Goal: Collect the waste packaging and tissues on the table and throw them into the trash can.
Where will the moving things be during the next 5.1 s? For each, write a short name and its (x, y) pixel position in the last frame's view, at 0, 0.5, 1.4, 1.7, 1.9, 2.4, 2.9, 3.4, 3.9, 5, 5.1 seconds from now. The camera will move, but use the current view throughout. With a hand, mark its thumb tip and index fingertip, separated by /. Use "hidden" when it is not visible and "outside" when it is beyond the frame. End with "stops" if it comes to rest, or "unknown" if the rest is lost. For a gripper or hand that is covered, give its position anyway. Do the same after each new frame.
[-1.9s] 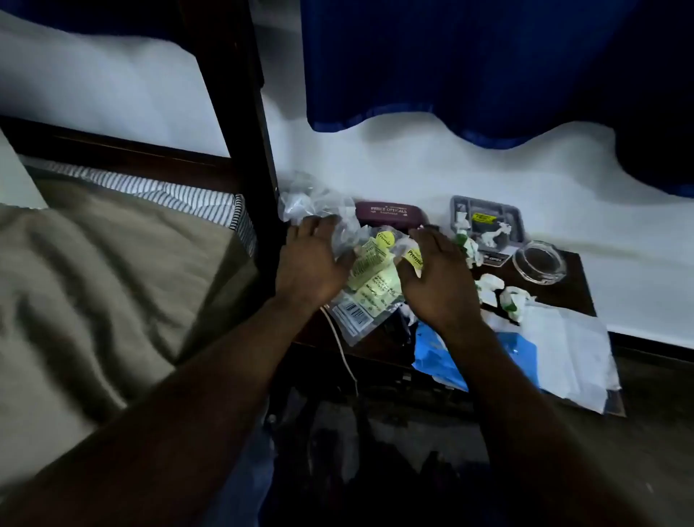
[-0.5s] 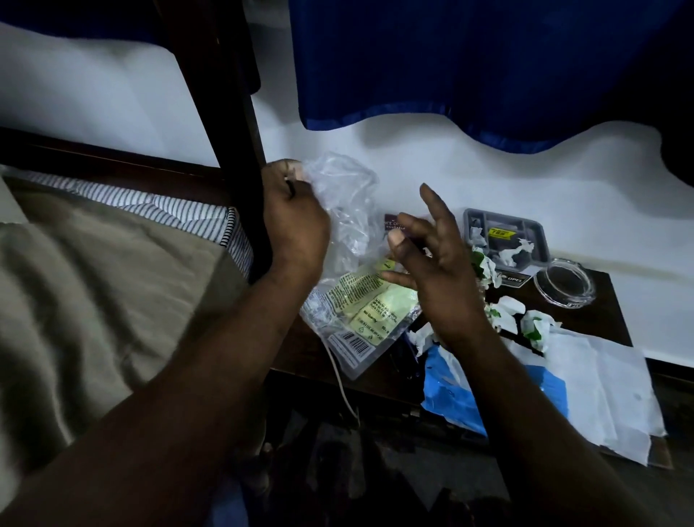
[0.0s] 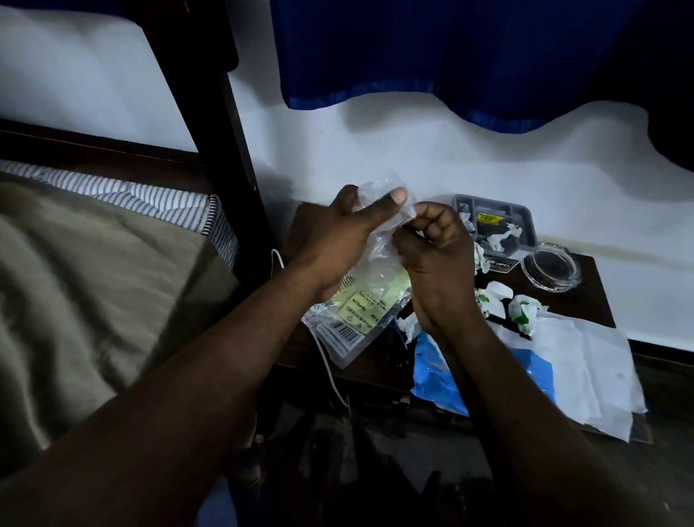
clear crumpled plastic bag: (382, 223) (328, 225) (334, 242) (347, 262) (353, 280) (381, 297) (400, 310) (436, 305) (472, 300) (393, 251) (384, 245)
clear packet with yellow-green label: (358, 309) (358, 309) (385, 278) (440, 240) (452, 236) (456, 263) (527, 279) (565, 317) (570, 320) (497, 338) (472, 337)
small yellow wrapper: hidden (455, 334) (455, 334) (455, 334) (455, 334) (455, 334) (455, 334) (461, 336) (478, 304) (402, 228) (392, 219)
left hand: (404, 188)/(386, 203) (323, 199)/(339, 172) (359, 176)/(330, 211) (378, 220)/(359, 223) (402, 244)/(394, 197) (415, 249)/(438, 239) (439, 272)/(455, 259) (439, 346)/(469, 310) (476, 305)/(475, 283) (378, 209)/(389, 187) (365, 209)/(386, 184)
right hand: (394, 238)/(402, 217) (393, 274)/(412, 243) (419, 232)/(427, 238) (489, 208)/(501, 208) (483, 220)/(492, 189) (424, 220)/(411, 232) (504, 257)/(518, 228) (533, 248)/(520, 224) (543, 253)/(529, 227) (427, 251)/(435, 268) (401, 266)/(407, 274)

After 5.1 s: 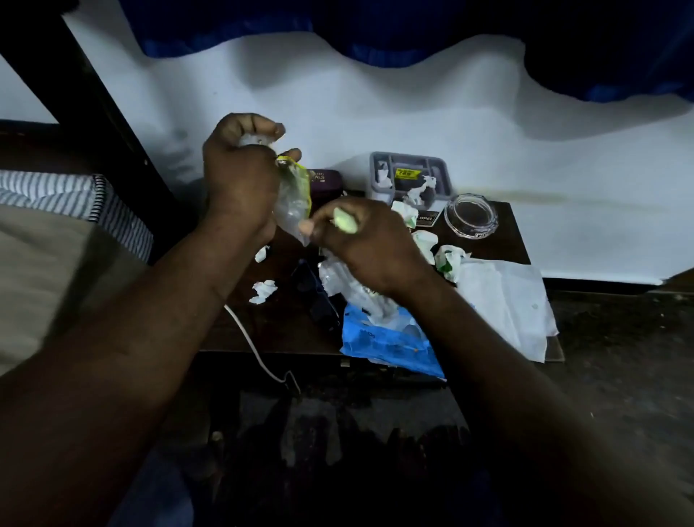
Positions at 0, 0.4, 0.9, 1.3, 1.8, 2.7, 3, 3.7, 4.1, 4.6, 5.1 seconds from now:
clear crumpled plastic bag: (287, 204) (313, 194) (324, 201) (324, 228) (305, 234) hidden hidden hidden hidden hidden hidden
clear packet with yellow-green label: (349, 272) (348, 260) (383, 245) (416, 260) (413, 289) (427, 286) (461, 250) (520, 275) (542, 288) (538, 301) hidden
small yellow wrapper: (297, 177) (338, 168) (341, 159) hidden hidden hidden hidden hidden hidden hidden hidden
blue plastic wipes packet: (396, 341) (396, 341) (396, 341) (396, 341) (396, 341) (427, 334) (434, 295) (489, 242) (528, 249) (534, 276) (607, 306)
large crumpled white tissue: (358, 291) (358, 291) (358, 291) (358, 291) (358, 291) (358, 291) (358, 291) (391, 279) (403, 285) (469, 247) (562, 237)
left hand: (262, 167)/(276, 136) (328, 132)/(320, 152) (335, 180)/(316, 174) (324, 190)/(347, 193) (334, 168)/(316, 198) (376, 248)/(358, 245) (372, 242)/(363, 228) (367, 293)/(360, 267) (411, 265)/(386, 246) (420, 216)/(437, 191) (652, 253)/(610, 260)
right hand: (302, 222)/(313, 230) (321, 202)/(332, 205) (362, 199)/(359, 182) (383, 176)/(396, 215) (373, 236)/(365, 237) (428, 300)/(428, 289) (445, 266)/(447, 240) (505, 184)/(497, 208) (552, 191)/(565, 236) (555, 258)/(572, 255) (597, 251)/(596, 247)

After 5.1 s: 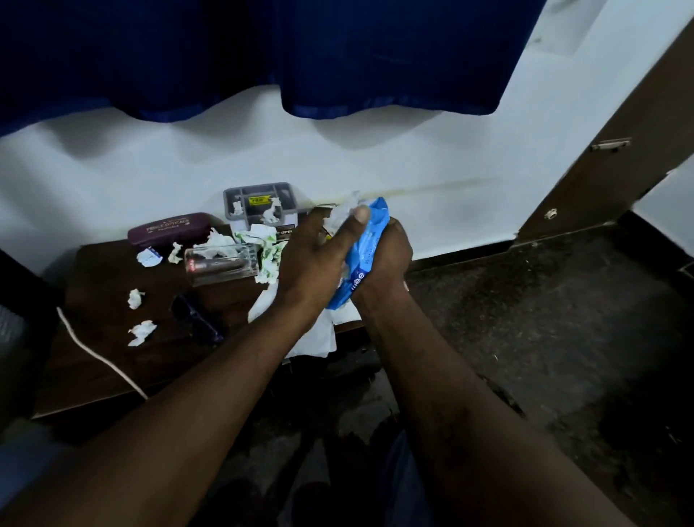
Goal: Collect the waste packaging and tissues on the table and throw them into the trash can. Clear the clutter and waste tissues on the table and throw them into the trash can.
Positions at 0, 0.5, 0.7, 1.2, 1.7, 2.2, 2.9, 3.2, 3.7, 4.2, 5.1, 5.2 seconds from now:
clear packet with yellow-green label: hidden hidden hidden hidden hidden (491, 418) (505, 370) (500, 380) hidden hidden hidden hidden
blue plastic wipes packet: (363, 250) (449, 216) (510, 249) (519, 345) (480, 408) (479, 407) (499, 363) (490, 366) (484, 381) (479, 396) hidden hidden
large crumpled white tissue: (343, 214) (455, 193) (522, 226) (535, 378) (476, 429) (469, 396) (484, 405) hidden hidden hidden hidden hidden
left hand: (360, 206)/(356, 219) (435, 215)/(427, 163) (490, 235)/(493, 209) (516, 318)/(525, 341) (473, 404)/(483, 416) (471, 397)/(458, 402) (474, 387)/(462, 369) (485, 382)/(492, 380) (477, 367)/(475, 364) (477, 362)/(477, 368) (368, 273)/(379, 271) (313, 269)/(327, 269)
right hand: (365, 217)/(362, 214) (471, 200)/(415, 190) (519, 238)/(479, 227) (525, 324)/(507, 313) (474, 405)/(470, 402) (482, 409)/(485, 409) (500, 367)/(516, 360) (479, 376)/(499, 375) (488, 400)/(494, 399) (463, 398)/(476, 398) (402, 260)/(398, 271) (356, 257)/(352, 262)

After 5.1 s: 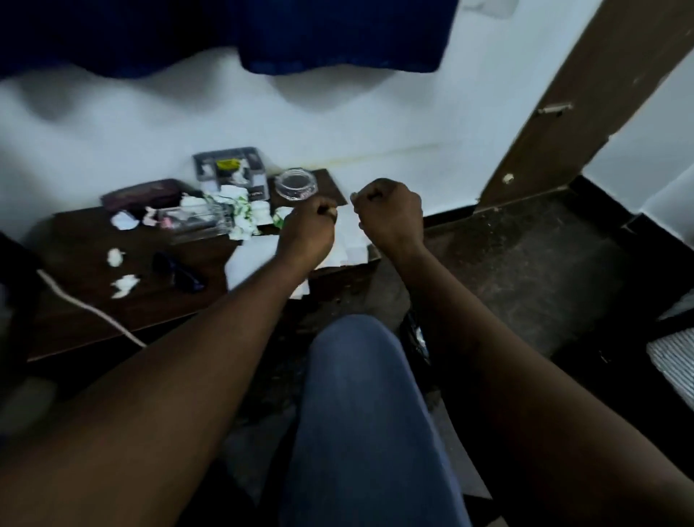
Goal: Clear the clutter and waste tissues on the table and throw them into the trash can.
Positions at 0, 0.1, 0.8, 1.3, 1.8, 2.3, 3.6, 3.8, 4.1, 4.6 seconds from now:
small white tissue scrap: (125, 286) (125, 286) (125, 286) (125, 286) (136, 275) (112, 245) hidden hidden hidden hidden
left hand: (331, 212)/(341, 211) (282, 210)/(294, 210) (178, 228)/(179, 219) (122, 241)/(116, 231) (131, 278)/(123, 274) (88, 231)/(102, 238) (134, 226)/(127, 227) (125, 227)/(114, 236) (118, 219)/(133, 214) (151, 212)/(147, 215)
right hand: (359, 198)/(356, 209) (318, 196)/(316, 201) (208, 212)/(206, 216) (178, 202)/(184, 209) (145, 208)/(153, 213) (143, 209)/(152, 213) (182, 193)/(187, 198) (179, 192)/(183, 197) (186, 190)/(189, 195) (188, 187)/(192, 194)

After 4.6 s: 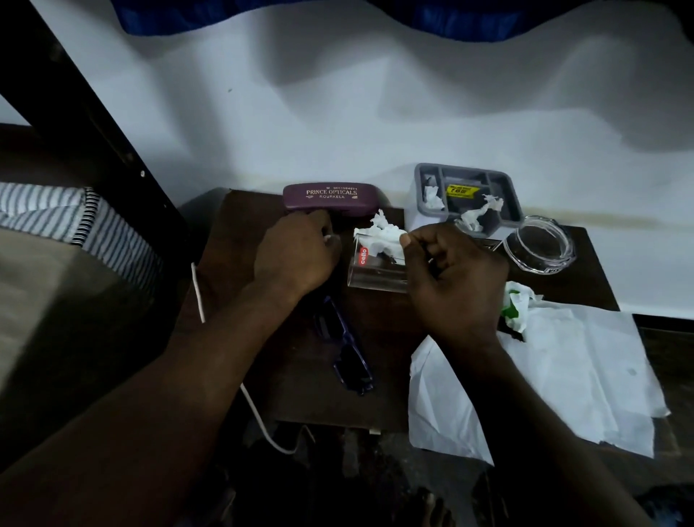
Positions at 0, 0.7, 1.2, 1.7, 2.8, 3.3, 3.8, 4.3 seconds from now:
crumpled white tissue: (380, 238) (386, 238) (358, 186) (348, 201) (361, 204) (369, 218) (369, 162) (417, 213)
small pointed tissue scrap: (380, 219) (380, 219) (380, 219) (380, 219) (380, 219) (392, 218) (364, 198) hidden
green-and-white crumpled tissue: (454, 245) (454, 245) (454, 245) (457, 236) (517, 233) (517, 239) (522, 241) hidden
left hand: (336, 234)/(328, 235) (351, 238)/(369, 224) (348, 192)/(334, 209) (333, 184)/(338, 189) (377, 208)/(383, 206) (361, 218)/(389, 224) (377, 183)/(381, 168) (408, 224)/(420, 239)
right hand: (414, 234)/(413, 243) (451, 227)/(448, 231) (483, 220)/(482, 225) (459, 255)/(453, 217) (534, 236)/(514, 225) (512, 199)/(521, 220) (511, 207)/(526, 219) (528, 240)/(499, 241)

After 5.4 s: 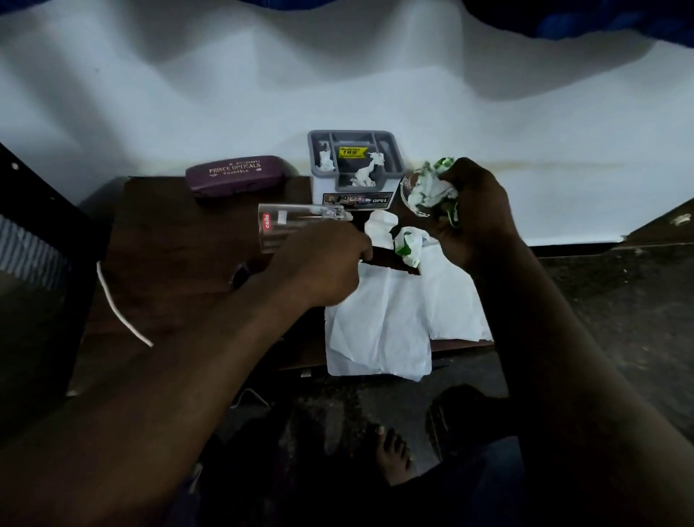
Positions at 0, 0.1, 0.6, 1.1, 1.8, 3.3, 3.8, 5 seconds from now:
crumpled white tissue: hidden hidden hidden (325, 202) (357, 247) (289, 162) (282, 159) hidden
green-and-white crumpled tissue: (447, 206) (448, 215) (440, 231) hidden hidden hidden hidden hidden
folded white tissue wad: (381, 228) (381, 228) (381, 228) (381, 226) (429, 182) (369, 224) (373, 225) (388, 185)
green-and-white tissue ball: (411, 246) (411, 246) (411, 246) (411, 246) (411, 246) (301, 152) (307, 186) hidden
left hand: (349, 260)/(376, 251) (346, 263)/(373, 251) (349, 254)/(357, 248) (325, 176)/(337, 190) (379, 206)/(377, 223) (271, 131)/(294, 153) (298, 161)/(300, 158) (324, 148)/(322, 156)
right hand: (429, 177)/(426, 176) (426, 179)/(430, 185) (414, 168)/(423, 193) (372, 226)/(385, 203) (432, 192)/(441, 201) (356, 226)/(343, 211) (361, 227)/(357, 230) (395, 179)/(385, 177)

